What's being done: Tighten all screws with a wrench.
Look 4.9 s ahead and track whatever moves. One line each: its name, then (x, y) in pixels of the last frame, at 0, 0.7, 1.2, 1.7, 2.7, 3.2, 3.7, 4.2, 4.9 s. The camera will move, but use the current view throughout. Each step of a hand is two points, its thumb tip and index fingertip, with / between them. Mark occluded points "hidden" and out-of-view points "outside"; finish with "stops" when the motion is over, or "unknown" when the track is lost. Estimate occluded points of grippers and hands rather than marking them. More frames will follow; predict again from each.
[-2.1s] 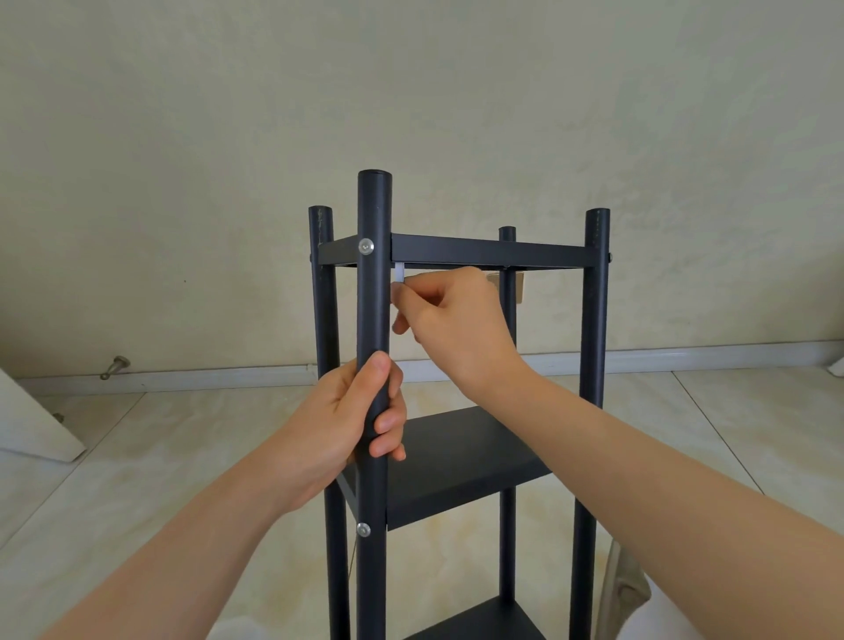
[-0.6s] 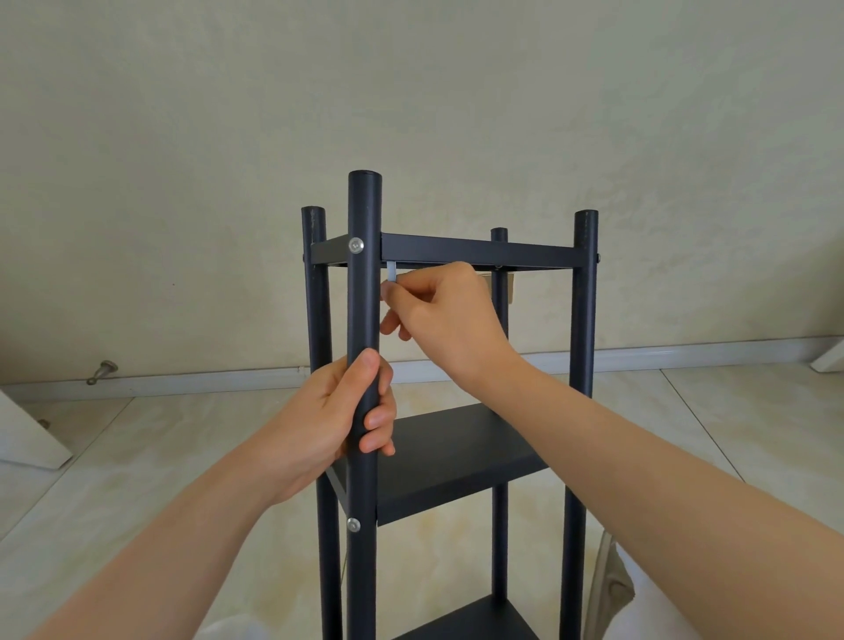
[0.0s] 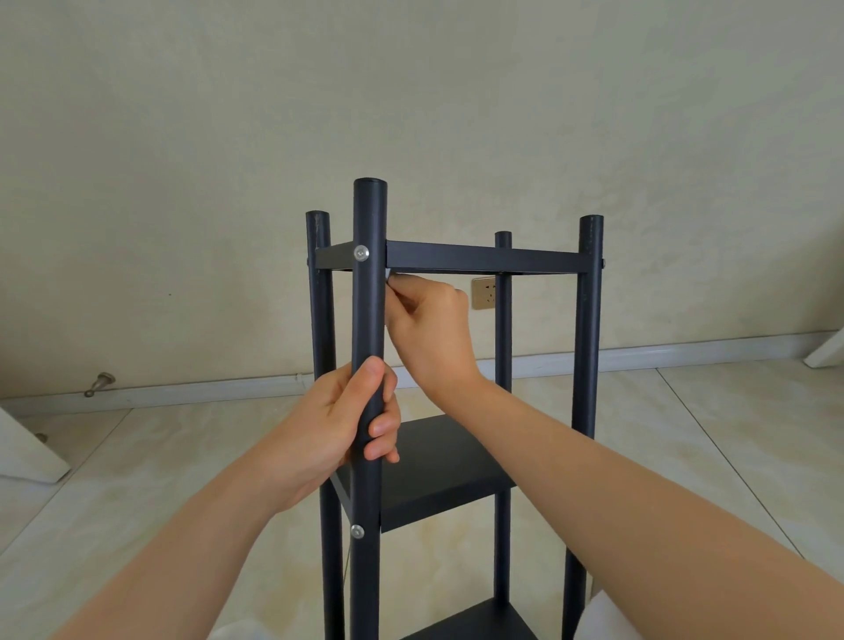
black three-tier shelf rack: (435, 465) (435, 463) (435, 461) (435, 463) (435, 463) (435, 461) (441, 456) (434, 450) (411, 451)
small silver wrench: (388, 276) (396, 284) (385, 277) (390, 288) (389, 280) (387, 287) (503, 326) (566, 316) (532, 307)
left hand: (388, 352)/(390, 407) (383, 356)/(389, 407) (380, 355)/(386, 405) (379, 356)/(386, 408) (383, 359)/(387, 408) (377, 355)/(379, 408) (390, 386)/(367, 400) (370, 380)/(383, 368) (307, 367)/(294, 375)
right hand: (386, 283)/(395, 324) (395, 290)/(389, 326) (385, 285)/(387, 329) (394, 301)/(385, 337) (386, 283)/(381, 325) (388, 301)/(382, 338) (504, 337)/(513, 363) (560, 329)/(559, 337) (513, 324)/(511, 338)

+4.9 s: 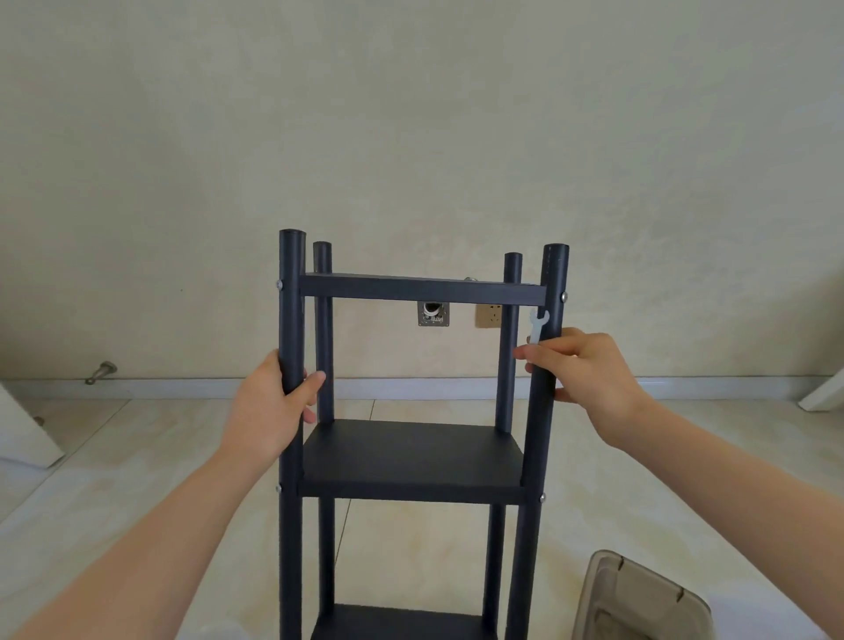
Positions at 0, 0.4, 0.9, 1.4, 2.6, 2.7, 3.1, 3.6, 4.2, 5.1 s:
black three-tier shelf rack: (411, 459) (400, 459) (402, 471) (425, 464) (493, 501) (497, 502) (497, 502) (486, 500) (466, 491) (453, 496)
small silver wrench: (537, 330) (506, 330) (490, 341) (491, 321) (499, 302) (496, 305) (474, 331) (462, 293) (435, 295) (428, 303)
left hand: (316, 370)/(304, 377) (289, 364)/(276, 371) (296, 371)/(275, 370) (439, 473)/(410, 397) (489, 400)/(483, 434) (490, 399)/(480, 433) (476, 387)/(462, 438) (467, 383)/(456, 429) (434, 377)/(422, 421) (418, 383)/(406, 426)
right hand: (518, 345)/(515, 357) (491, 352)/(475, 357) (477, 364)/(454, 362) (479, 351)/(451, 344) (482, 332)/(465, 343) (480, 333)/(466, 349) (468, 353)/(458, 376) (460, 300)/(450, 339) (424, 296)/(424, 343) (433, 315)/(432, 348)

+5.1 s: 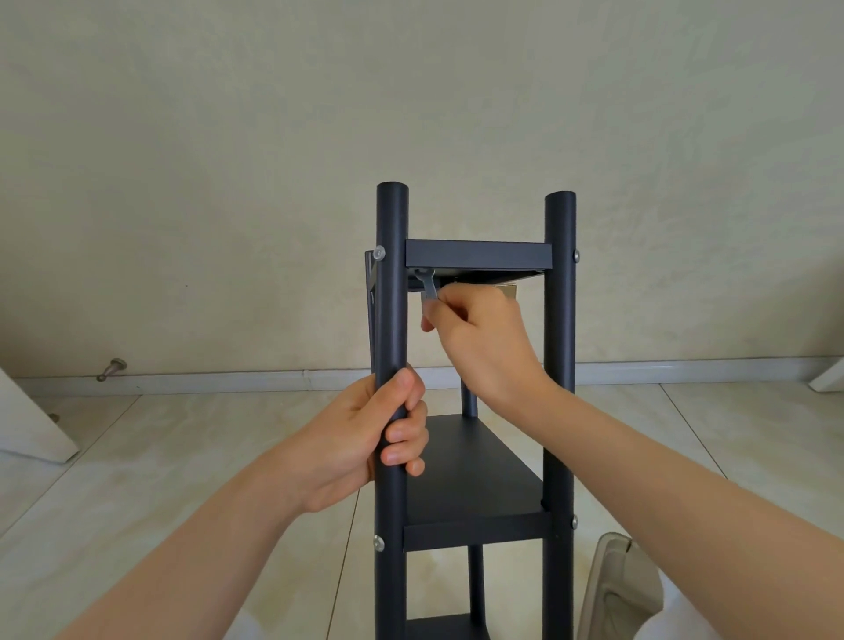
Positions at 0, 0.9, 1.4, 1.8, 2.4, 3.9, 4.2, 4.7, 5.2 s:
black three-tier shelf rack: (459, 479) (466, 481) (467, 480) (468, 483) (472, 481) (484, 477) (485, 478) (474, 478) (478, 473)
small silver wrench: (430, 289) (425, 279) (426, 290) (444, 285) (435, 283) (450, 279) (446, 272) (450, 283) (478, 292)
left hand: (421, 368)/(410, 411) (428, 373)/(419, 416) (430, 371)/(421, 416) (434, 376)/(427, 418) (439, 371)/(431, 417) (451, 365)/(443, 410) (451, 365)/(441, 410) (444, 365)/(435, 408) (464, 357)/(451, 392)
right hand: (435, 301)/(435, 334) (419, 283)/(420, 329) (425, 302)/(422, 340) (445, 297)/(444, 334) (431, 293)/(423, 328) (445, 286)/(438, 324) (439, 279)/(458, 329) (446, 294)/(435, 329) (468, 315)/(445, 332)

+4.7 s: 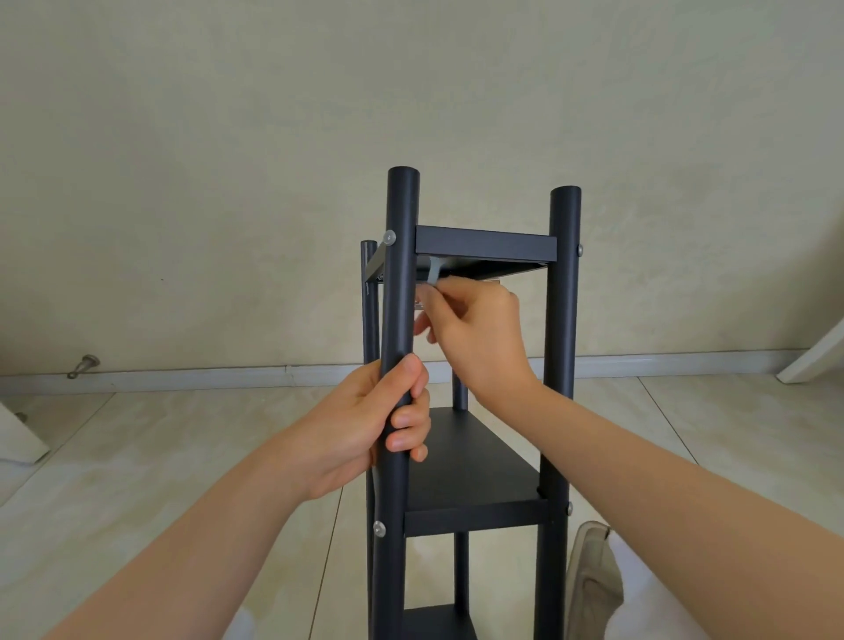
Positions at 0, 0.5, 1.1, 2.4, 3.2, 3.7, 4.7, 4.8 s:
black three-tier shelf rack: (455, 470) (460, 465) (458, 460) (449, 461) (431, 455) (430, 456) (430, 464) (431, 464)
small silver wrench: (433, 276) (460, 284) (433, 282) (436, 290) (472, 432) (443, 494) (417, 480) (418, 481)
left hand: (426, 357)/(416, 401) (446, 350)/(432, 385) (465, 403)/(450, 380) (466, 548)/(458, 540) (424, 504)/(425, 519) (401, 504)/(415, 504) (390, 512)/(407, 515) (389, 513)/(408, 516)
right hand: (428, 287)/(417, 322) (450, 307)/(427, 324) (424, 307)/(400, 317) (422, 318)/(401, 322) (465, 455)/(452, 474) (453, 505)/(442, 544) (426, 488)/(415, 518) (425, 488)/(418, 516)

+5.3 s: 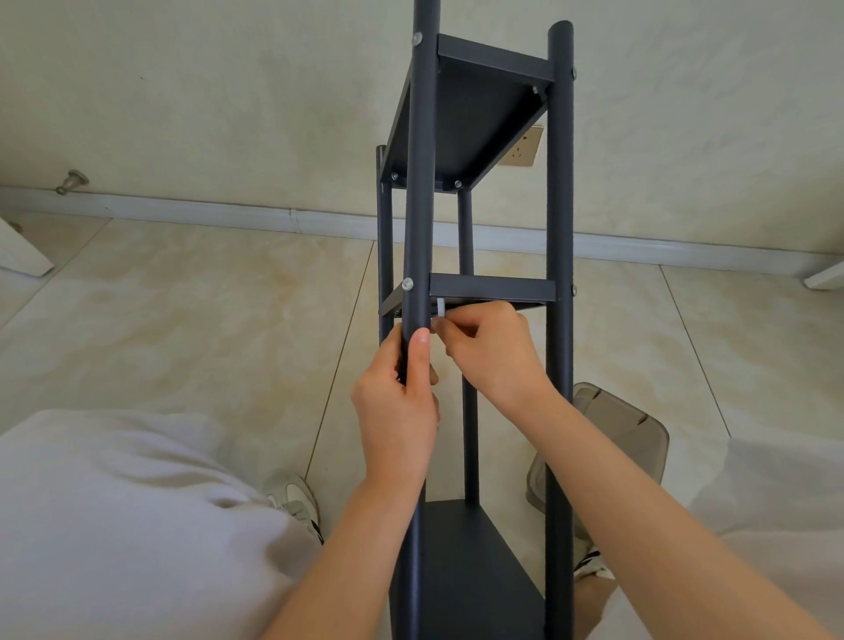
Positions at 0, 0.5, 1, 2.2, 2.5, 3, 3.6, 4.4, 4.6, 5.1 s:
left hand: (417, 330)/(431, 334) (420, 332)/(435, 351) (411, 334)/(428, 341) (418, 334)/(440, 348) (416, 335)/(434, 346) (413, 333)/(431, 342) (410, 335)/(429, 347) (409, 334)/(430, 352) (410, 334)/(429, 344) (407, 336)/(427, 352)

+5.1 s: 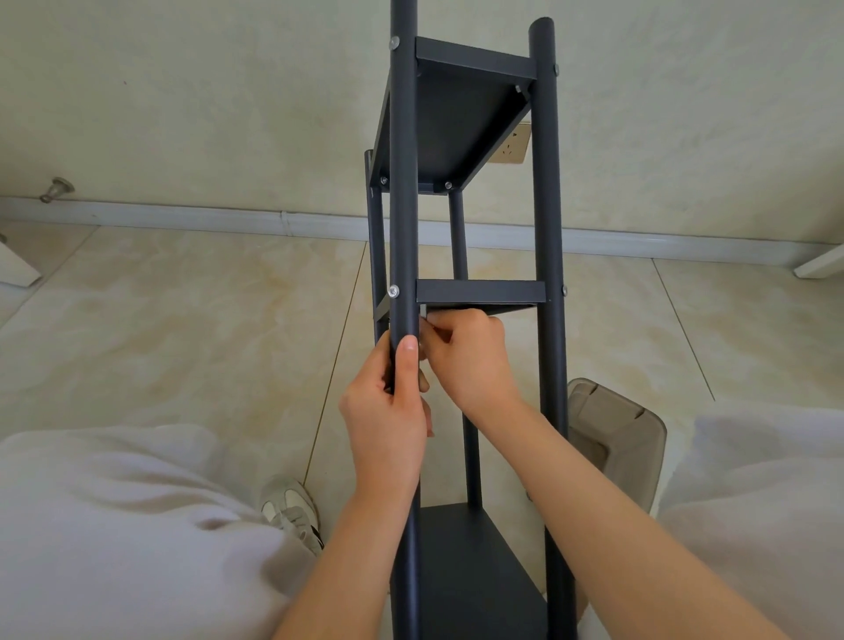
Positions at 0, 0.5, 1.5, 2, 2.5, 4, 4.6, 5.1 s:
black three-tier shelf rack: (454, 296) (455, 297) (462, 299) (457, 296) (461, 293) (461, 276) (455, 275) (446, 295)
small silver wrench: (423, 313) (420, 311) (560, 248) (540, 209) (502, 202) (492, 210) (432, 314) (409, 317)
left hand: (402, 338)/(423, 353) (402, 338)/(423, 352) (434, 351)/(424, 325) (410, 351)/(407, 362) (370, 332)/(373, 355) (430, 369)/(396, 325) (417, 367)/(390, 321) (385, 373)/(367, 351)
right hand: (422, 317)/(425, 351) (418, 320)/(417, 349) (539, 267)/(529, 286) (522, 233)/(511, 246) (483, 231)/(470, 235) (479, 234)/(474, 260) (433, 329)/(416, 343) (410, 330)/(395, 353)

